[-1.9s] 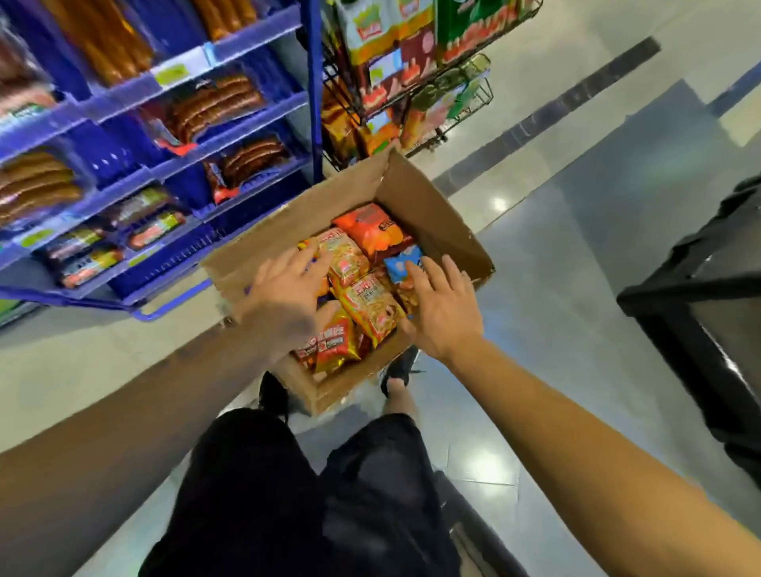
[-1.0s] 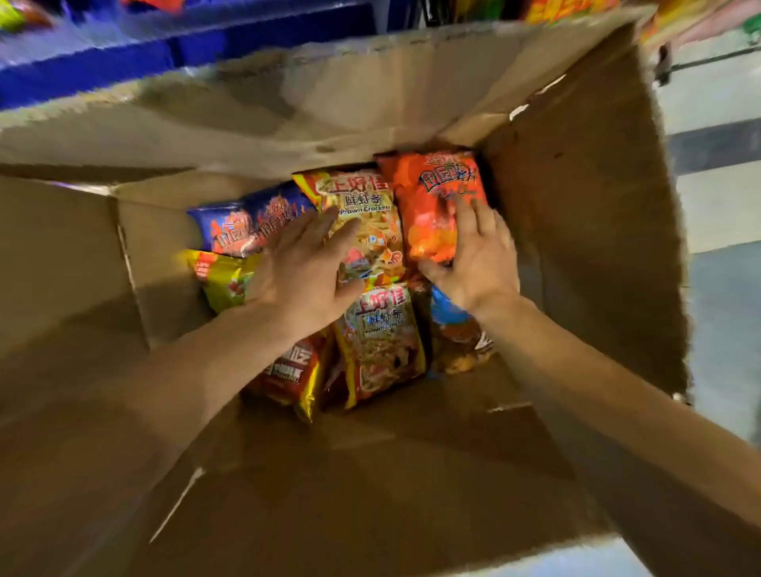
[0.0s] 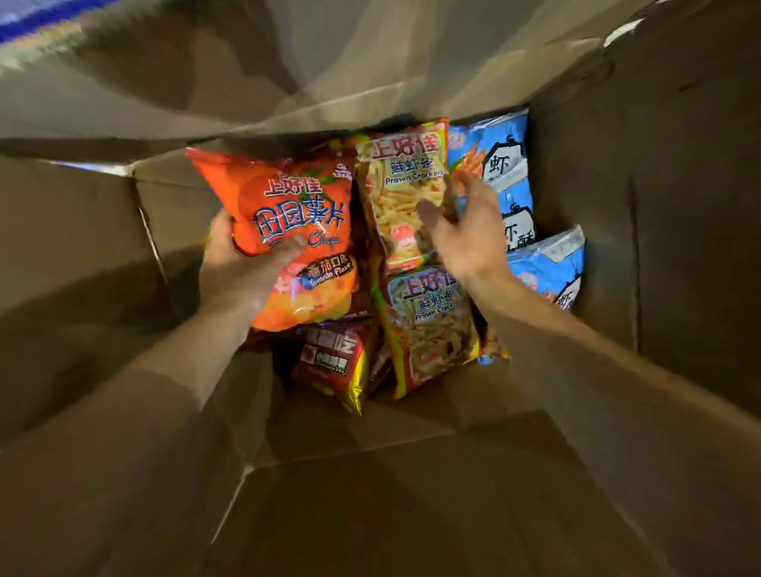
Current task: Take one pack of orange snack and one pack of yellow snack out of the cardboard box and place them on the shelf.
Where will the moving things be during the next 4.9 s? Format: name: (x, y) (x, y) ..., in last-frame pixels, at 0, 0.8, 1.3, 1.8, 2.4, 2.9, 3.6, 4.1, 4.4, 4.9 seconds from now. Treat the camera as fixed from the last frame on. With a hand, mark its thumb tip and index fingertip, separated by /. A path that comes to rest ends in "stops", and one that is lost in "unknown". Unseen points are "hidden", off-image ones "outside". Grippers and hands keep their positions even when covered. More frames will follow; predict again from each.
orange tomato potato chips bag: (289, 236) (8, 391) hidden hidden hidden hidden hidden hidden hidden hidden
yellow striped prawn crackers bag: (407, 193) (455, 369) hidden hidden hidden hidden hidden hidden hidden hidden
left hand: (309, 236)/(264, 210) outside unknown
right hand: (414, 195)/(450, 185) (436, 405)/(541, 366) unknown

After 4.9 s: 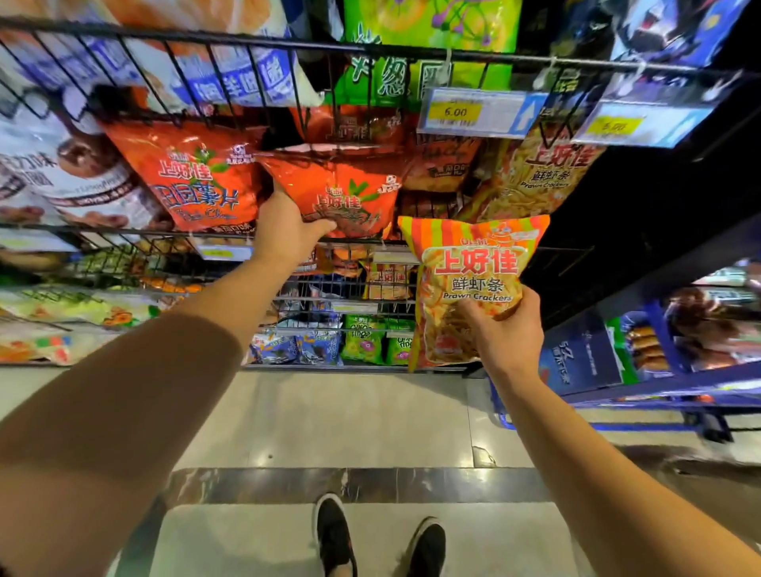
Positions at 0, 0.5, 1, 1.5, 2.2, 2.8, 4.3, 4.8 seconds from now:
orange tomato potato chips bag: (341, 194) (337, 190) (341, 171) (337, 177) (338, 193) stops
yellow striped prawn crackers bag: (470, 289) (465, 299) (465, 297) (464, 308) (480, 268) (520, 191) (454, 186) (453, 192)
left hand: (334, 220)/(295, 184) (380, 245)/(377, 175) (372, 220)/(386, 161) (372, 233)/(379, 166) (468, 288)/(433, 258) (379, 292)/(375, 235) (387, 292)/(374, 231) (592, 468)/(593, 365)
right hand: (463, 297)/(503, 284) (457, 308)/(499, 294) (457, 308)/(495, 290) (457, 321)/(496, 301) (486, 299)/(527, 254) (504, 239)/(571, 202) (453, 216)/(495, 195) (610, 552)/(656, 453)

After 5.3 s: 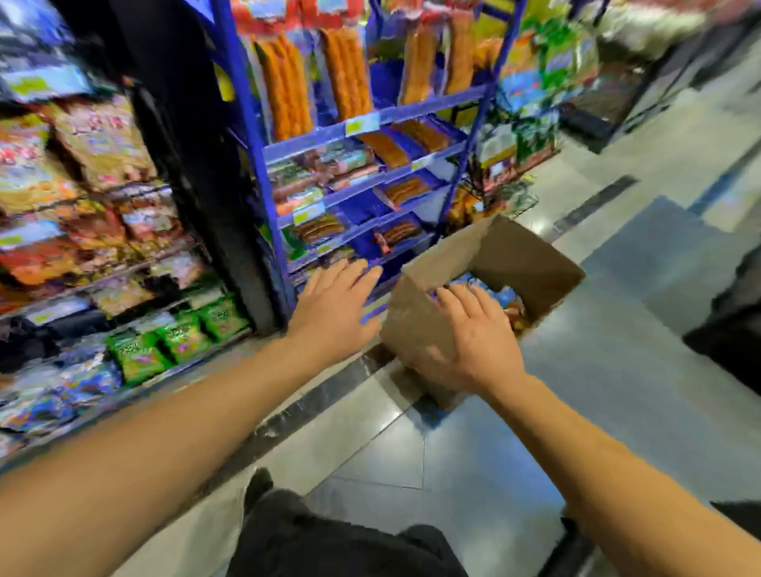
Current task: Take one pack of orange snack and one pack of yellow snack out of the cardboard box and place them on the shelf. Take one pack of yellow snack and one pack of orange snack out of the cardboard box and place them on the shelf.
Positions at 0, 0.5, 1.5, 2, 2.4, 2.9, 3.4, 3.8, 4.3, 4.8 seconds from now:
yellow striped prawn crackers bag: hidden (484, 329) (484, 329) (484, 329) (480, 330) (477, 310) (475, 313) (479, 309) (480, 308) (500, 260)
gold snack bag with red label: hidden (462, 343) (462, 343) (462, 343) (462, 343) (462, 343) (463, 343) (464, 343) (465, 346) (475, 286)
left hand: (386, 314)/(375, 267) (510, 288)/(501, 251) (521, 275)/(496, 268) (490, 320)/(470, 312) (482, 332)/(462, 324) (483, 306)/(469, 314) (475, 311)/(465, 310) (466, 334)/(445, 338) (474, 335)/(449, 346) (487, 273)/(455, 287)
right hand: (423, 350)/(442, 297) (559, 319)/(576, 278) (551, 282)/(534, 262) (500, 319)/(488, 303) (489, 340)/(474, 319) (489, 316)/(474, 299) (480, 315)/(474, 311) (479, 312)/(483, 305) (481, 312)/(487, 304) (500, 261)/(506, 255)

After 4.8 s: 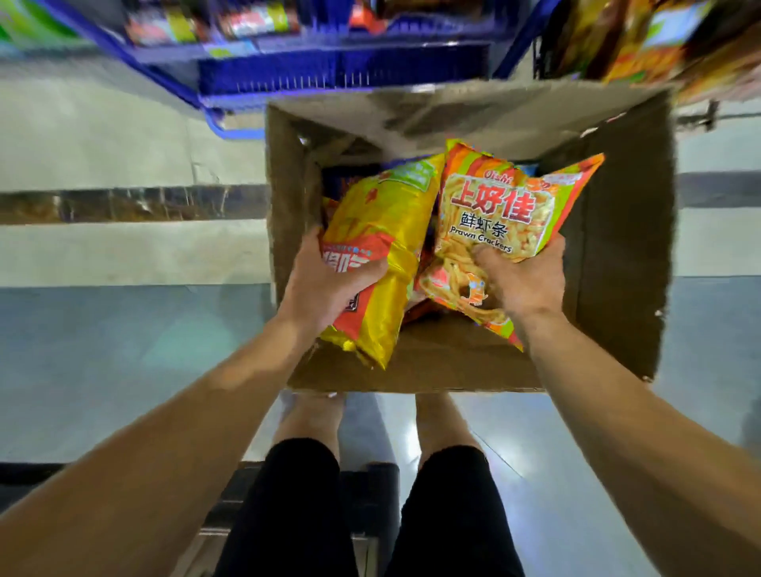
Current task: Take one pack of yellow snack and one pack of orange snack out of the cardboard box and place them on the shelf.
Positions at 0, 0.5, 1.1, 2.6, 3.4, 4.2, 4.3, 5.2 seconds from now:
yellow striped prawn crackers bag: (493, 234) (412, 250) hidden hidden hidden hidden hidden hidden
gold snack bag with red label: (372, 256) (285, 245) outside hidden outside outside outside outside
left hand: (388, 261)/(332, 228) (72, 424)/(93, 215) unknown
right hand: (479, 242)/(527, 230) (291, 331)/(428, 234) unknown

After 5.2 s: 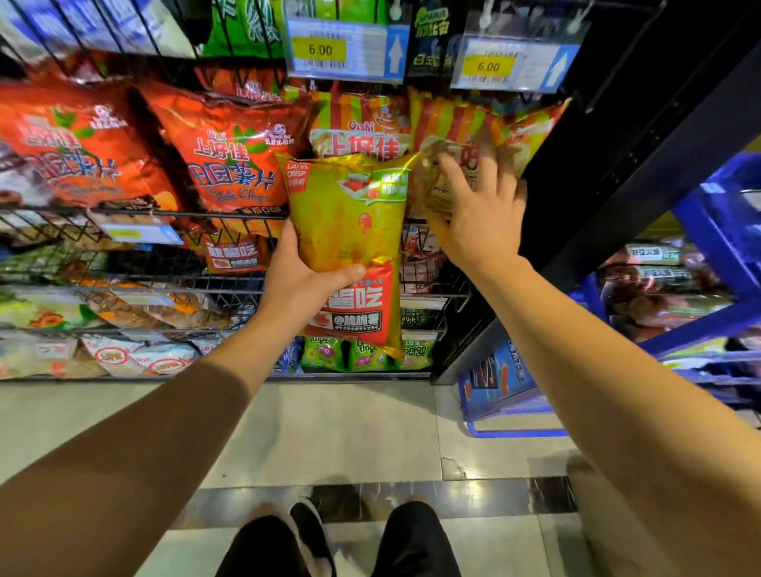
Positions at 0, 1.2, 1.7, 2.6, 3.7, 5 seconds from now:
gold snack bag with red label: (351, 247) (188, 476) hidden outside (0, 294) (136, 247)
left hand: (371, 264)/(312, 212) outside/(3, 383) unknown
right hand: (433, 207)/(447, 156) (137, 486)/(249, 390) unknown

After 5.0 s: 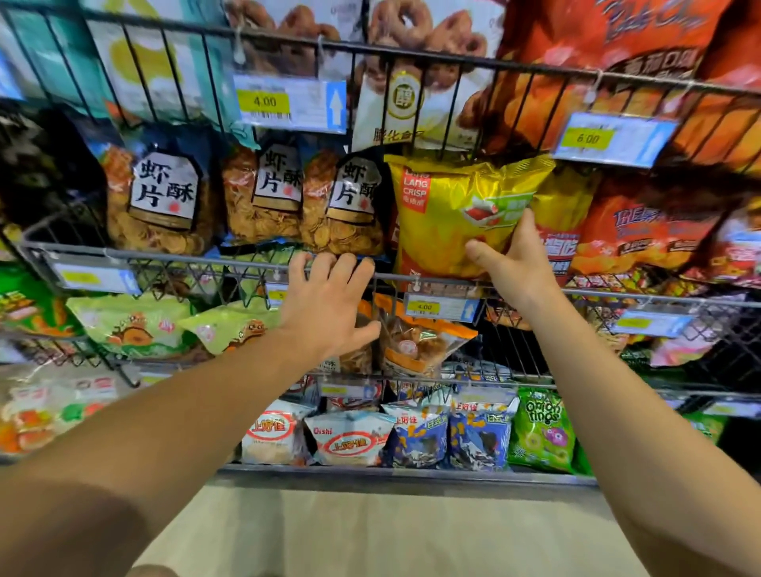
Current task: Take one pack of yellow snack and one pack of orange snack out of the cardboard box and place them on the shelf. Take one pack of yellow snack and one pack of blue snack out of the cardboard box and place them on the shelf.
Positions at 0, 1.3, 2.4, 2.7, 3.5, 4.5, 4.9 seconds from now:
gold snack bag with red label: (461, 220) (444, 223) (450, 234) (450, 234) (450, 234) hidden hidden
left hand: (374, 322)/(358, 264) (377, 322)/(365, 257) (417, 215)/(373, 17) unknown
right hand: (467, 242)/(492, 206) (421, 251)/(439, 182) (719, 363)/(666, 116) unknown

